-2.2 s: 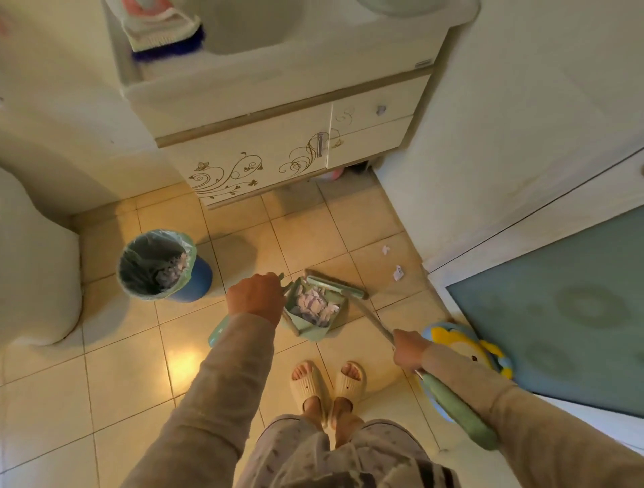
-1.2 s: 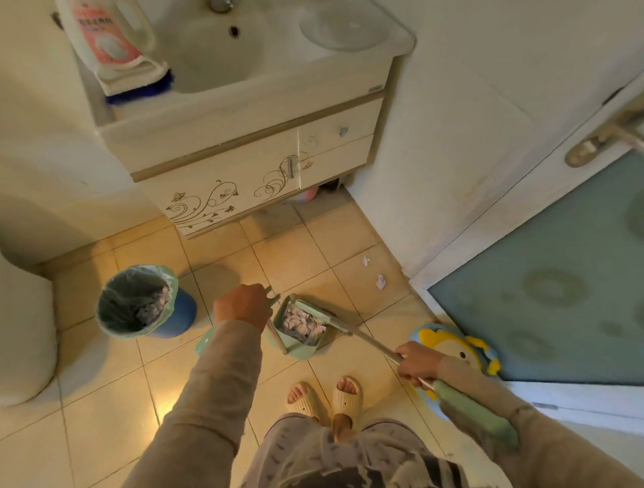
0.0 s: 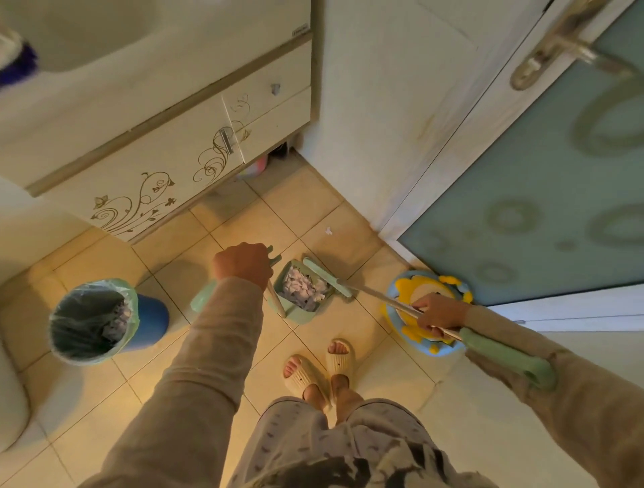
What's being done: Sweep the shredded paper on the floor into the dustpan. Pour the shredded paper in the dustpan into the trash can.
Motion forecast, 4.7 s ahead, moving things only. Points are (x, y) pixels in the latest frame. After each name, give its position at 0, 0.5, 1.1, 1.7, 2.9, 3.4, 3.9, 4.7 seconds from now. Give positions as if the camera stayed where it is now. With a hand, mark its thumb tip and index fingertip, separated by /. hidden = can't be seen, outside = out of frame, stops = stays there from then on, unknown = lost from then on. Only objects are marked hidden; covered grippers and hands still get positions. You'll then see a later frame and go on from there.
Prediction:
green broom with metal handle: (390, 302) (375, 250) (381, 288) (367, 300) (411, 245) (365, 249) (303, 297) (258, 307)
green long-handled dustpan: (300, 292) (298, 291) (295, 297) (291, 300) (330, 289) (314, 311) (234, 415) (162, 478)
pile of shredded paper: (303, 287) (300, 286) (298, 291) (294, 294) (322, 287) (308, 307) (229, 409) (156, 472)
left hand: (268, 264)/(258, 262) (266, 270)/(256, 267) (269, 259)/(260, 260) (264, 262)/(256, 260) (272, 286)/(257, 285) (270, 385)/(261, 389) (264, 475)/(258, 482) outside
right hand: (422, 323)/(422, 319) (392, 274)/(392, 278) (409, 300)/(406, 299) (393, 320)/(389, 319) (444, 248)/(432, 247) (391, 254)/(384, 253) (327, 298)/(320, 296) (280, 299)/(279, 300)

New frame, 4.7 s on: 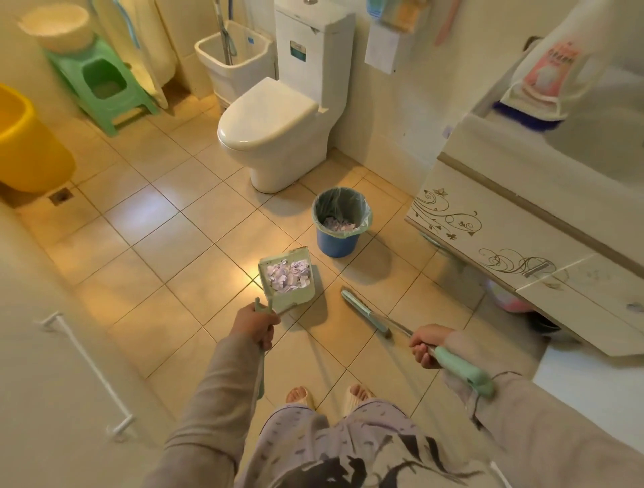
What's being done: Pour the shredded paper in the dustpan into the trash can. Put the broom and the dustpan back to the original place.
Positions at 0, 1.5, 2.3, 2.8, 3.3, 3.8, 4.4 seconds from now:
green broom with metal handle: (402, 329) (396, 329) (394, 331) (394, 332) (391, 331) (388, 332) (355, 324)
green long-handled dustpan: (288, 281) (336, 193) (335, 192) (334, 199) (332, 184) (320, 186) (216, 301)
pile of shredded paper: (289, 276) (334, 201) (338, 225) stops
left hand: (274, 326)/(273, 318) (255, 305)/(259, 294) (224, 274)/(245, 267) (233, 308)/(249, 298) (245, 293)/(245, 289) (232, 324)/(241, 301) (198, 326)/(202, 322)
right hand: (414, 350)/(416, 348) (408, 353)/(406, 353) (409, 355)/(410, 352) (409, 356)/(409, 354) (407, 357)/(406, 353) (405, 356)/(404, 353) (359, 339)/(357, 345)

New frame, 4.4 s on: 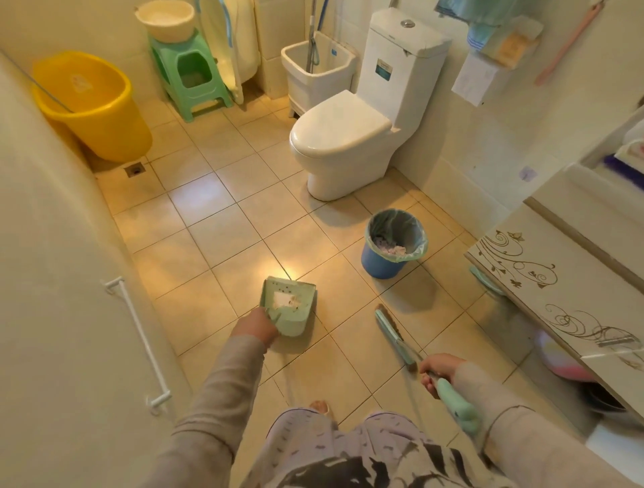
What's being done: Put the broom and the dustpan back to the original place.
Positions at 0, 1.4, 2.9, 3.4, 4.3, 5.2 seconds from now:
green broom with metal handle: (419, 360) (312, 169) (228, 64) (216, 57) (262, 23) outside
green long-handled dustpan: (287, 306) (228, 187) (156, 52) (164, 30) (236, 13) (275, 6)
left hand: (268, 327)/(269, 323) (177, 194)/(165, 201) (127, 38)/(121, 41) (150, 8)/(149, 10) outside outside
right hand: (422, 377)/(418, 382) (316, 173)/(315, 173) (237, 67)/(234, 60) (221, 62)/(218, 54) (268, 28)/(266, 19) outside

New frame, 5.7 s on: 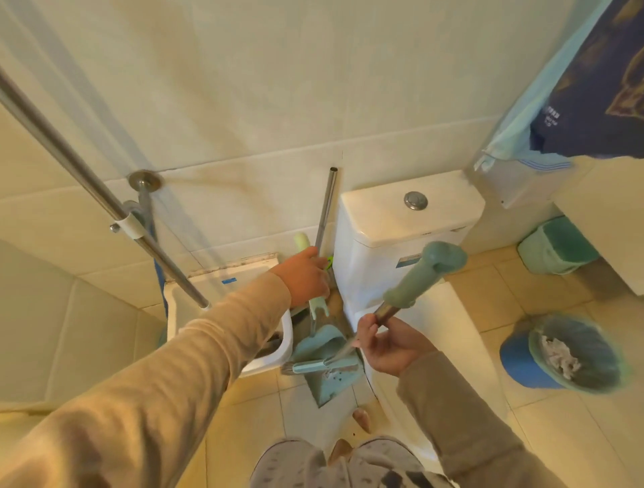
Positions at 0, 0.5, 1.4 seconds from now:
green broom with metal handle: (364, 332) (353, 274) (340, 219)
green long-handled dustpan: (328, 366) (330, 331) (318, 288)
left hand: (309, 284)/(323, 291) (305, 254)/(317, 261) (311, 207)/(318, 208)
right hand: (367, 306)/(361, 320) (353, 244)/(346, 257) (353, 174)/(339, 187)

